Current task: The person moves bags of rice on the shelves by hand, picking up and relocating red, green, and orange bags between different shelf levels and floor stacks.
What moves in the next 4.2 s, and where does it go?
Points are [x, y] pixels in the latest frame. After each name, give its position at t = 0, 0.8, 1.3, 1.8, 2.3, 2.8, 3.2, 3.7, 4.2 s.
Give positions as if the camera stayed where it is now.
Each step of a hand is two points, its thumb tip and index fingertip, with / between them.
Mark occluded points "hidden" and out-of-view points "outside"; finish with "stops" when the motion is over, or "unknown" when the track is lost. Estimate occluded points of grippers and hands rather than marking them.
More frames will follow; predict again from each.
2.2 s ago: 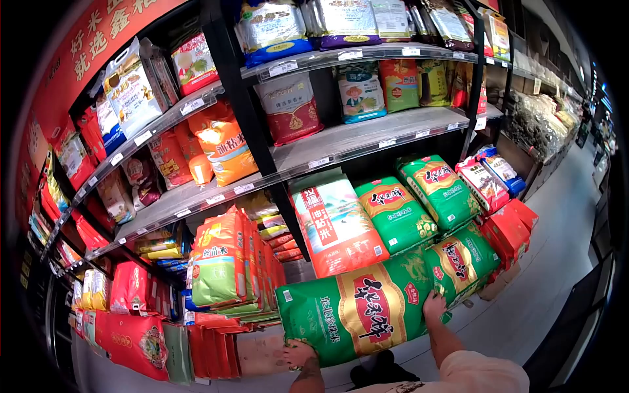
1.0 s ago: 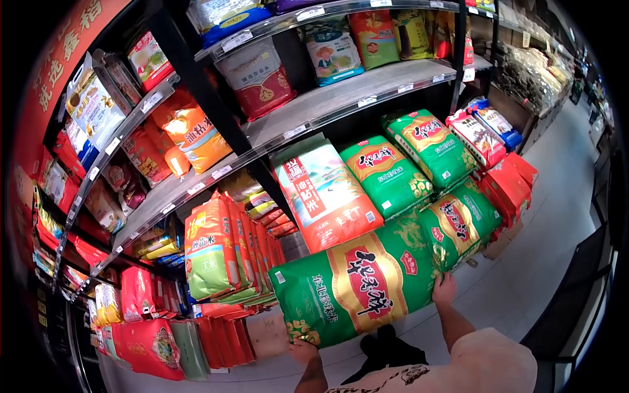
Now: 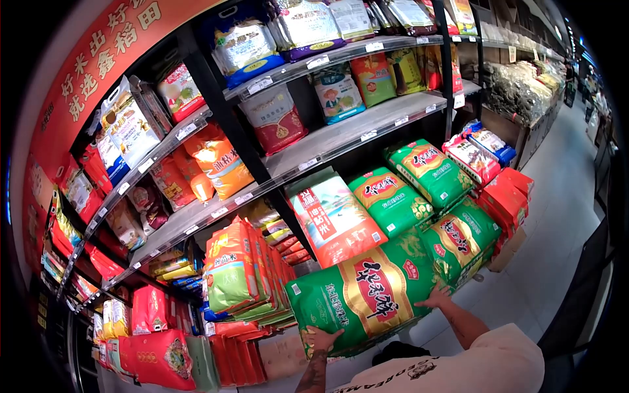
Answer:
right hand: [415, 305]/[442, 282] [428, 300]/[445, 271] [419, 306]/[444, 281] [406, 302]/[438, 279] stops

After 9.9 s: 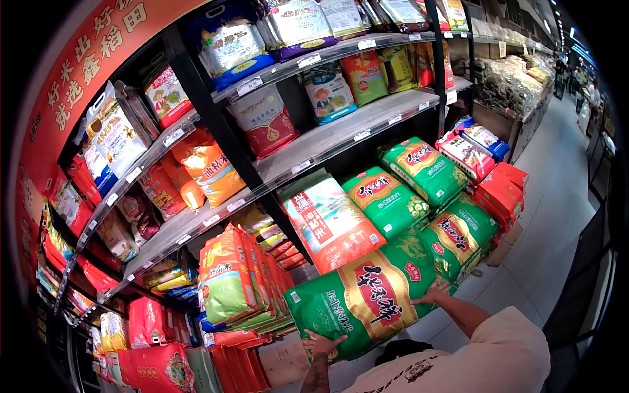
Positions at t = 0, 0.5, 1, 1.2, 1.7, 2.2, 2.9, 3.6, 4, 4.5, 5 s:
left hand: [345, 337]/[303, 333] [341, 343]/[306, 336] [394, 389]/[383, 386] [414, 381]/[410, 381] [446, 325]/[437, 317] [440, 274]/[425, 262] [436, 250]/[423, 239] [439, 258]/[413, 255] unknown
right hand: [411, 303]/[442, 277] [424, 308]/[440, 283] [485, 350]/[489, 351] [508, 343]/[511, 348] [517, 342]/[515, 345] [529, 331]/[527, 337] [515, 270]/[516, 272] [523, 238]/[523, 241] [524, 240]/[524, 244] [512, 239]/[512, 242] [512, 238]/[513, 242]

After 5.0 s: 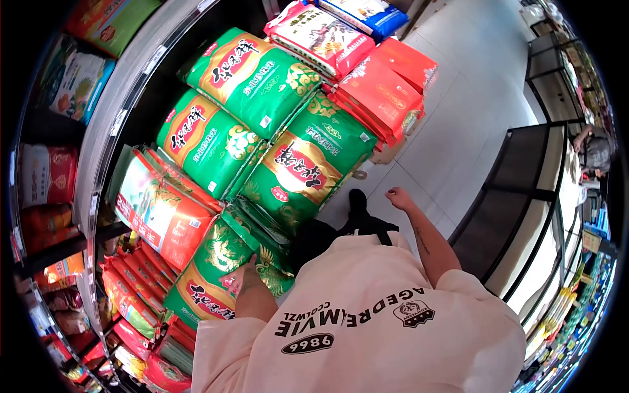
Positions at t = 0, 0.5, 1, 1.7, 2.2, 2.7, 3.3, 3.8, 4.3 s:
right hand: [386, 193]/[390, 192] [388, 194]/[391, 193] [385, 198]/[388, 197] [379, 196]/[383, 195] [378, 197]/[381, 196] [389, 206]/[393, 205] [412, 217]/[415, 217] [414, 178]/[415, 179] [431, 138]/[431, 139]

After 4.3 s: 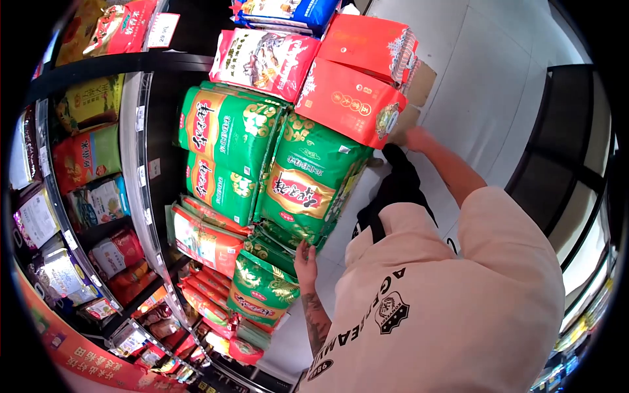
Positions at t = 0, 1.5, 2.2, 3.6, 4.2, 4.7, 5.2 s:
small red rice bag: [351, 101] [344, 104] [344, 135] [341, 180] [371, 314] outside [337, 385]
left hand: [314, 249]/[306, 242] [351, 289]/[346, 287] [373, 296]/[375, 293] [397, 312]/[400, 308] [398, 320]/[403, 314] [400, 348]/[390, 342] [354, 368]/[349, 364]
right hand: [411, 144]/[413, 142] [385, 138]/[384, 135] [382, 178]/[386, 170] [324, 222]/[334, 222] [370, 333]/[370, 323] outside outside

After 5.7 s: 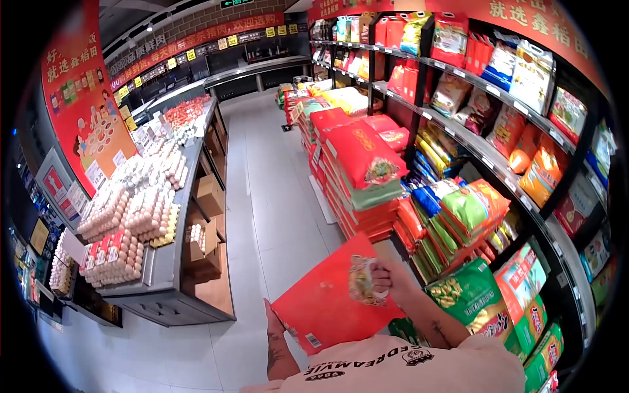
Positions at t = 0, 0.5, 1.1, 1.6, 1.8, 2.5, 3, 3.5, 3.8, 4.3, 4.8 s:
small red rice bag: [334, 300] [314, 240] [298, 181] [284, 147] [277, 142] [265, 118] [258, 108] [253, 100] [255, 96] [254, 90] [252, 89]
left hand: [266, 301]/[289, 298] [271, 244]/[282, 248] [266, 184]/[274, 188] [262, 148]/[268, 152] [255, 146]/[261, 149] [247, 120]/[251, 123] [245, 110]/[249, 112] [239, 105]/[243, 106] [241, 99]/[245, 101] [244, 91]/[248, 93] [241, 92]/[244, 93]
right hand: [378, 262]/[377, 272] [346, 208]/[345, 213] [316, 162]/[317, 167] [301, 133]/[301, 135] [292, 128]/[292, 131] [275, 109]/[278, 111] [269, 99]/[269, 101] [262, 93]/[264, 94] [264, 90]/[265, 92] [264, 84]/[264, 87] [259, 83]/[260, 85]

